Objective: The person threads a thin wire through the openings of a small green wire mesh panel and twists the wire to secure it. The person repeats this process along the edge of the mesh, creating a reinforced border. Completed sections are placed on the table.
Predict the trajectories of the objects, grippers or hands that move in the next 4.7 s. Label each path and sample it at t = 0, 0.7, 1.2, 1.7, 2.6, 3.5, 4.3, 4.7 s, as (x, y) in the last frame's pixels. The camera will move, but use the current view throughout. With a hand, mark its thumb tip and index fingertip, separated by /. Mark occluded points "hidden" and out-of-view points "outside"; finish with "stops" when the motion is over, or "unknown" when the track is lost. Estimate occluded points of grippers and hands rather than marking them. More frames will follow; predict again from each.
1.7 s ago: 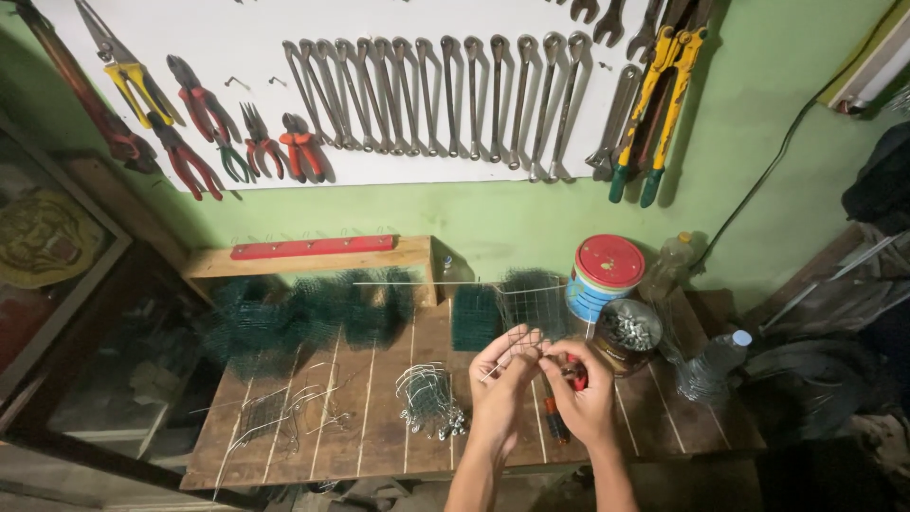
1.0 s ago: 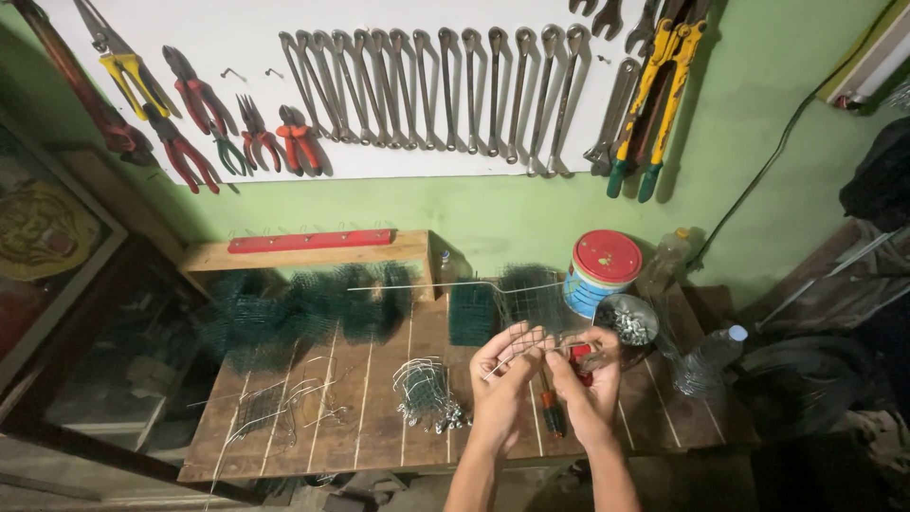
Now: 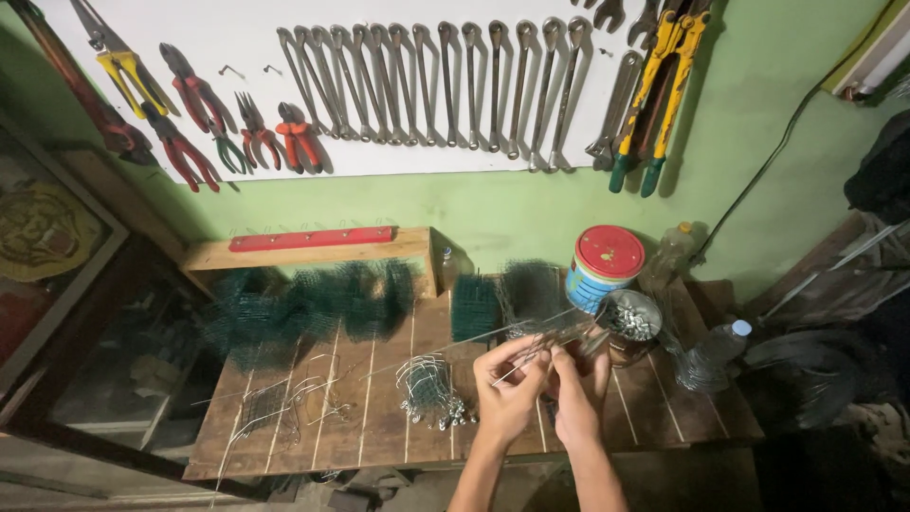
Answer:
green mesh panel with bent wire frame: (552, 330) (531, 302) (540, 310) (555, 321) (558, 321) (543, 309) (548, 313) (537, 305)
left hand: (544, 360)/(543, 340) (516, 335)/(504, 311) (520, 343)/(512, 314) (534, 347)/(528, 316) (535, 347)/(532, 314) (523, 344)/(510, 307) (526, 339)/(514, 304) (522, 339)/(500, 303)
right hand: (559, 351)/(586, 327) (560, 338)/(556, 346) (543, 354)/(547, 347) (547, 357)/(559, 342) (543, 357)/(552, 352) (534, 353)/(536, 355) (542, 356)/(546, 363) (539, 350)/(536, 355)

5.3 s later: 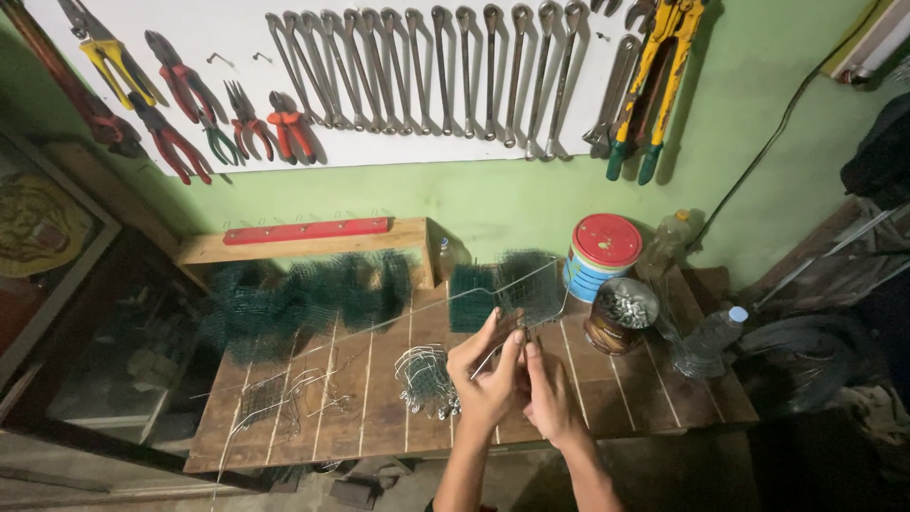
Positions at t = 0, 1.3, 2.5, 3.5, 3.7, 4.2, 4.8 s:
green mesh panel with bent wire frame: (528, 300) (548, 322) (524, 307) (525, 310) (523, 314) (507, 305) (489, 289)
left hand: (517, 338)/(499, 308) (518, 340)/(509, 298) (516, 348)/(500, 320) (522, 351)/(515, 336) (517, 353)/(511, 342) (486, 348)/(482, 337) (473, 326)/(470, 312)
right hand: (535, 346)/(517, 377) (537, 362)/(556, 327) (537, 359)/(541, 349) (540, 353)/(530, 357) (532, 357)/(520, 366) (510, 363)/(514, 372) (489, 326)/(489, 328)

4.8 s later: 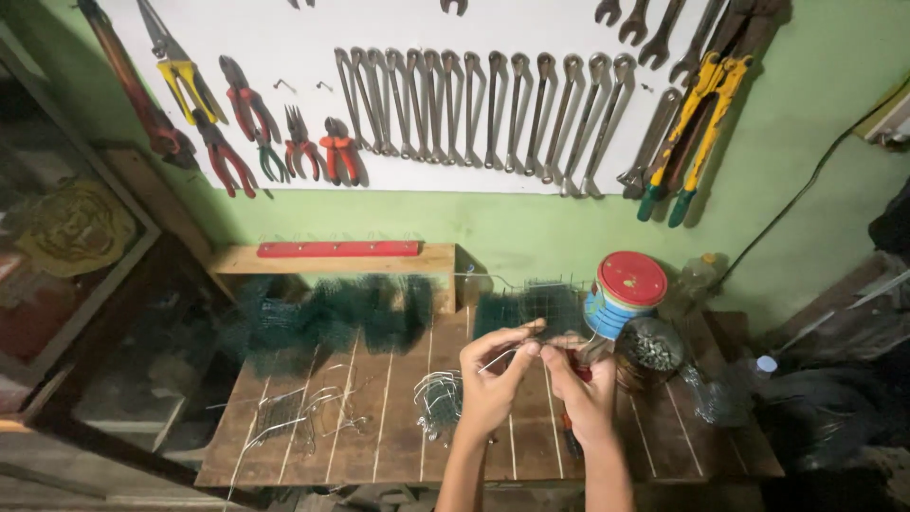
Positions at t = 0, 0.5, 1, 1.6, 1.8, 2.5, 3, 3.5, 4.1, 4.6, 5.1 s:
green mesh panel with bent wire frame: (549, 313) (525, 308) (512, 310) (502, 314) (502, 314) (505, 320) (506, 325) (505, 321) (515, 317) stops
small red-handled pliers: (591, 353) (559, 348) (559, 349) (548, 354) (549, 355) (548, 361) (550, 365) (547, 367) (559, 362) stops
left hand: (534, 348)/(531, 335) (498, 350)/(498, 319) (485, 355)/(480, 313) (477, 355)/(470, 314) (477, 356)/(468, 316) (477, 350)/(470, 324) (481, 350)/(473, 330) (477, 349)/(471, 324) (483, 353)/(483, 320) (482, 362)/(482, 322) (481, 363)/(485, 339)
right hand: (546, 350)/(545, 352) (523, 342)/(522, 349) (537, 337)/(523, 341) (524, 344)/(512, 349) (525, 344)/(513, 349) (525, 351)/(512, 353) (525, 352)/(513, 354) (524, 356)/(512, 355) (537, 354)/(525, 352) stops

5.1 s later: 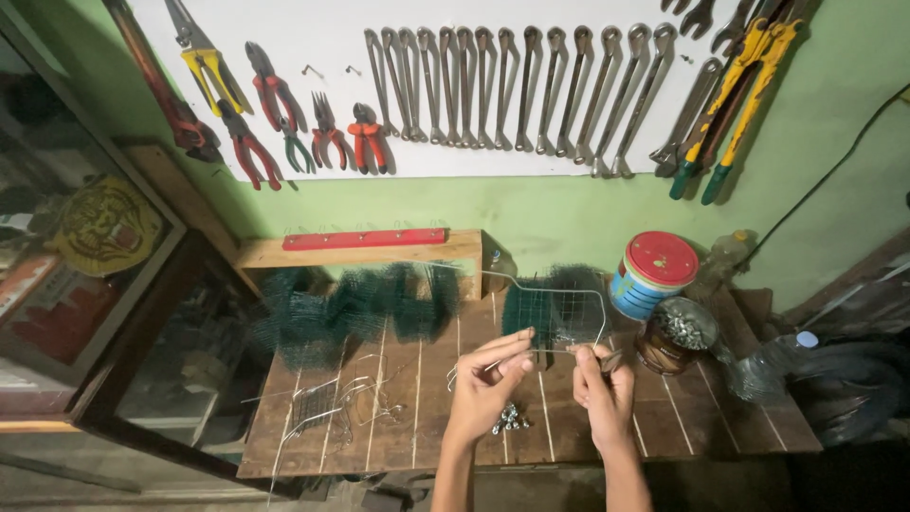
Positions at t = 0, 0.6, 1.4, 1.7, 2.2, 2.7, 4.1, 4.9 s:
green mesh panel with bent wire frame: (559, 317) (562, 319) (564, 316) (557, 313) (545, 316) (542, 316) stops
small red-handled pliers: (609, 364) (607, 368) (603, 366) (604, 361) (591, 363) (588, 364) (579, 368) (576, 363)
left hand: (527, 365)/(529, 340) (525, 352)/(520, 344) (522, 352)/(501, 335) (518, 347)/(498, 327) (506, 341)/(480, 318) (504, 341)/(472, 312) (523, 347)/(512, 324) (526, 344)/(513, 323)
right hand: (584, 351)/(568, 354) (582, 355)/(566, 355) (579, 354)/(563, 354) (578, 347)/(562, 349) (567, 349)/(551, 347) (563, 348)/(548, 347) (553, 351)/(535, 352) (552, 348)/(536, 347)

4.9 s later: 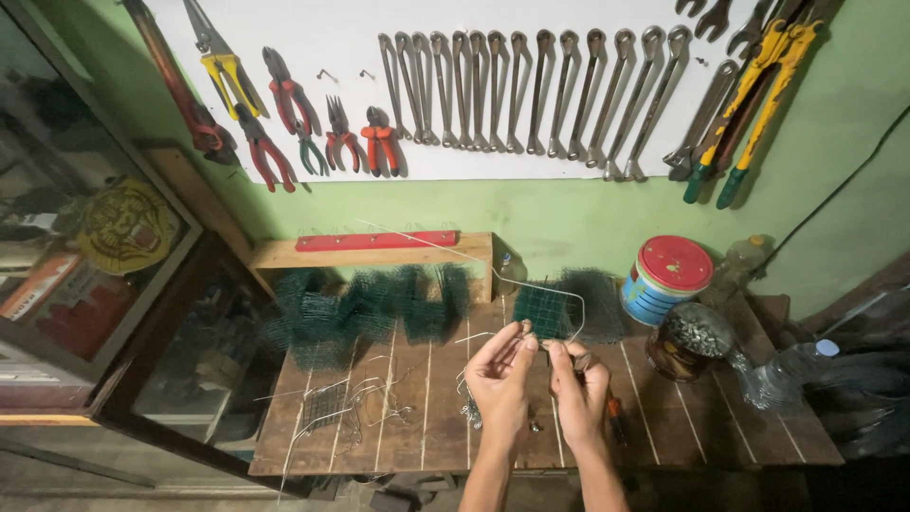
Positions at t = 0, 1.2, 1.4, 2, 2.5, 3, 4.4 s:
right hand: (558, 349)/(541, 348) (549, 354)/(537, 353) (539, 364)/(536, 356) (544, 360)/(544, 351) stops

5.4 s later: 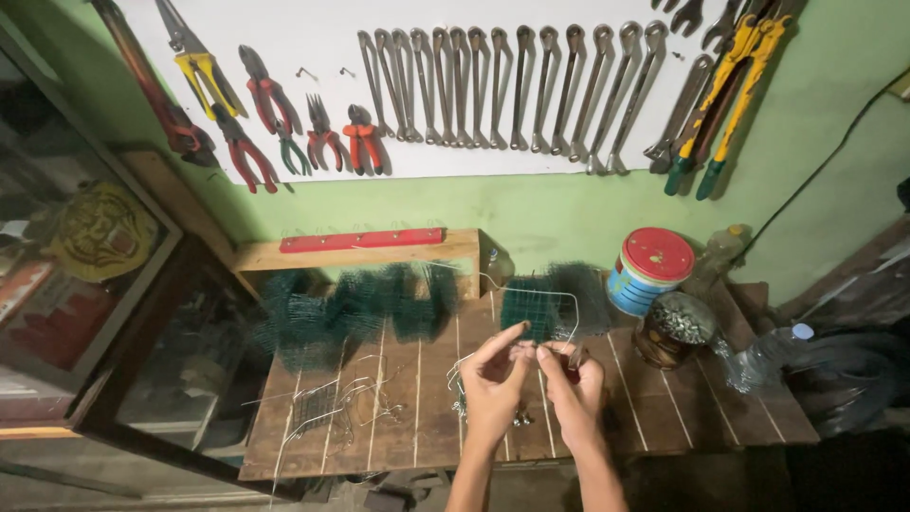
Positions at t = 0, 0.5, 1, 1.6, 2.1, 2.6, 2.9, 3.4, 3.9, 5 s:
green mesh panel with bent wire frame: (540, 316) (545, 313) (553, 313) (531, 347) (522, 368) (525, 389) (534, 410) (533, 327) (526, 335) (530, 341)
small red-handled pliers: (574, 361) (580, 358) (594, 355) (593, 355) (583, 365) (587, 352) (582, 358) (596, 353) (596, 364) (605, 373)
left hand: (530, 352)/(525, 324) (538, 356)/(509, 309) (522, 344)/(513, 319) (500, 365)/(497, 341) (487, 376)/(471, 316) (491, 395)/(500, 334) (501, 390)/(520, 347) (528, 384)/(497, 319) (547, 380)/(533, 328) (553, 385)/(544, 342)
right hand: (543, 352)/(539, 351) (551, 349)/(547, 348) (561, 349)/(559, 344) (564, 349)/(554, 342) (559, 370)/(559, 366) (559, 365)/(551, 352) (559, 376)/(569, 383) (569, 348)/(559, 353) (566, 354)/(553, 354) (574, 365)/(563, 360)

